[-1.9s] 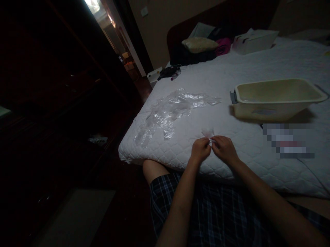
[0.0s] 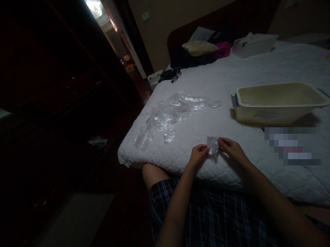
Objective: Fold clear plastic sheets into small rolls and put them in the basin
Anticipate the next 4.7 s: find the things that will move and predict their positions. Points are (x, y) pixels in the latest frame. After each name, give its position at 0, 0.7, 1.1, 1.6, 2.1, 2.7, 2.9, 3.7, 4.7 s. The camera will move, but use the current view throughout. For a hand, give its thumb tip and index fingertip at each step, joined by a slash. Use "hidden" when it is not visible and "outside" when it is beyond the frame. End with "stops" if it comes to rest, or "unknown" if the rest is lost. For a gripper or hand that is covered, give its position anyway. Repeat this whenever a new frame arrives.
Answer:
small folded clear plastic sheet: (213, 147) (225, 140) (262, 108) (258, 95) (253, 103) (245, 106) (243, 109) (247, 103) hidden
left hand: (211, 147)/(209, 149) (223, 140)/(220, 142) (245, 116)/(244, 118) (257, 111)/(255, 108) (257, 113)/(254, 110) (248, 114)/(249, 108) (245, 117)/(246, 111) (241, 115)/(245, 106) (198, 137)/(196, 132)
right hand: (217, 140)/(215, 140) (228, 132)/(227, 135) (266, 99)/(265, 103) (261, 88)/(263, 88) (252, 96)/(259, 96) (246, 109)/(243, 108) (244, 112)/(241, 110) (248, 102)/(246, 104) (205, 136)/(206, 129)

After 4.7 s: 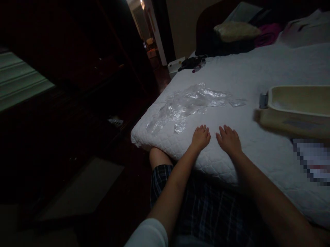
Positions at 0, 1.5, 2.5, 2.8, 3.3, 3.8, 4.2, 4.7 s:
clear plastic sheet: hidden (224, 135) (220, 135) (220, 136) (227, 135) (224, 135) (227, 137) (231, 135)
left hand: (210, 134)/(209, 129) (218, 129)/(219, 133) (202, 125)/(215, 132) (205, 126)/(214, 128) (227, 135)/(224, 136) (212, 128)/(213, 131) (204, 124)/(211, 129) (213, 132)/(214, 129)
right hand: (218, 134)/(221, 127) (230, 132)/(227, 131) (221, 136)/(226, 130) (233, 134)/(231, 135) (235, 133)/(235, 133) (237, 133)/(234, 131) (247, 134)/(244, 133) (255, 135)/(250, 135)

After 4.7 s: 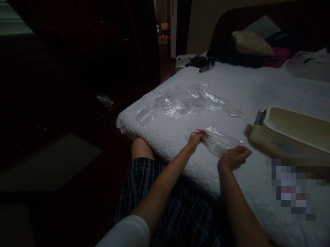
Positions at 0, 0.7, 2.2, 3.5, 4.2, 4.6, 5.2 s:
clear plastic sheet: (221, 143) (223, 165) (220, 142) (209, 148) (208, 145) stops
left hand: (204, 135)/(205, 133) (211, 138)/(210, 132) (204, 118)/(202, 123) (195, 146)/(199, 139) (187, 145)/(192, 142) (180, 138)/(187, 139) (181, 142)/(190, 142)
right hand: (243, 148)/(238, 147) (235, 136)/(234, 136) (235, 133)/(238, 127) (216, 143)/(218, 133) unknown

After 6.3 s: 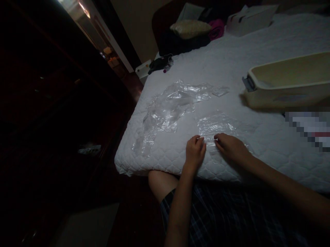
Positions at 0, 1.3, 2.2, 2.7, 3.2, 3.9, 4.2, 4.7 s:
left hand: (205, 144)/(204, 139) (207, 151)/(212, 147) (208, 153)/(212, 151) (208, 153)/(211, 151) (209, 153)/(210, 151) (207, 151)/(208, 151) (207, 150)/(208, 150) (215, 157)/(218, 152)
right hand: (216, 141)/(214, 140) (221, 154)/(213, 153) (217, 143)/(214, 139) (215, 141)/(216, 141) (214, 140)/(212, 138) (212, 144)/(208, 141) (223, 142)/(217, 139) (238, 157)/(228, 152)

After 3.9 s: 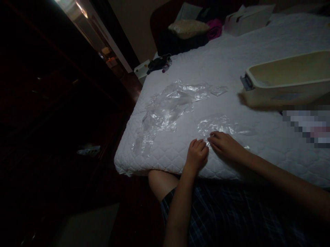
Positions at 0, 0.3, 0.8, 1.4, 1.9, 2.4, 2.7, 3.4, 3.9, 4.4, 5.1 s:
left hand: (206, 150)/(207, 150) (206, 149)/(207, 149) (214, 155)/(217, 150) (216, 156)/(220, 152) (215, 155)/(218, 150) (216, 155)/(218, 151) (216, 155)/(218, 152) (216, 155)/(217, 151) (218, 156)/(220, 151) (218, 155)/(218, 152) (215, 154)/(216, 152)
right hand: (211, 142)/(207, 140) (222, 141)/(216, 137) (237, 155)/(226, 151) (240, 156)/(225, 153) (236, 155)/(225, 152) (232, 154)/(226, 153) (228, 149)/(227, 151) (225, 143)/(227, 144) (230, 149)/(228, 147) (219, 147)/(213, 142) (231, 147)/(223, 140)

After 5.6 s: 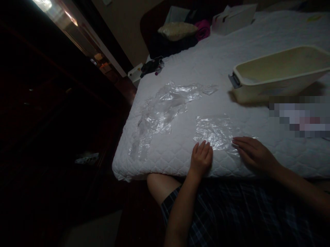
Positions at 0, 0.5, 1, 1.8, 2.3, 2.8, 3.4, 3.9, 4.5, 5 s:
left hand: (210, 153)/(212, 149) (220, 158)/(223, 152) stops
right hand: (239, 150)/(231, 144) (242, 156)/(232, 151) (241, 152)/(232, 150) (226, 142)/(228, 141) (224, 139)/(220, 138) (224, 146)/(215, 142) (224, 145)/(216, 141) (225, 145)/(216, 141) (225, 145)/(216, 141) (250, 144)/(243, 138)

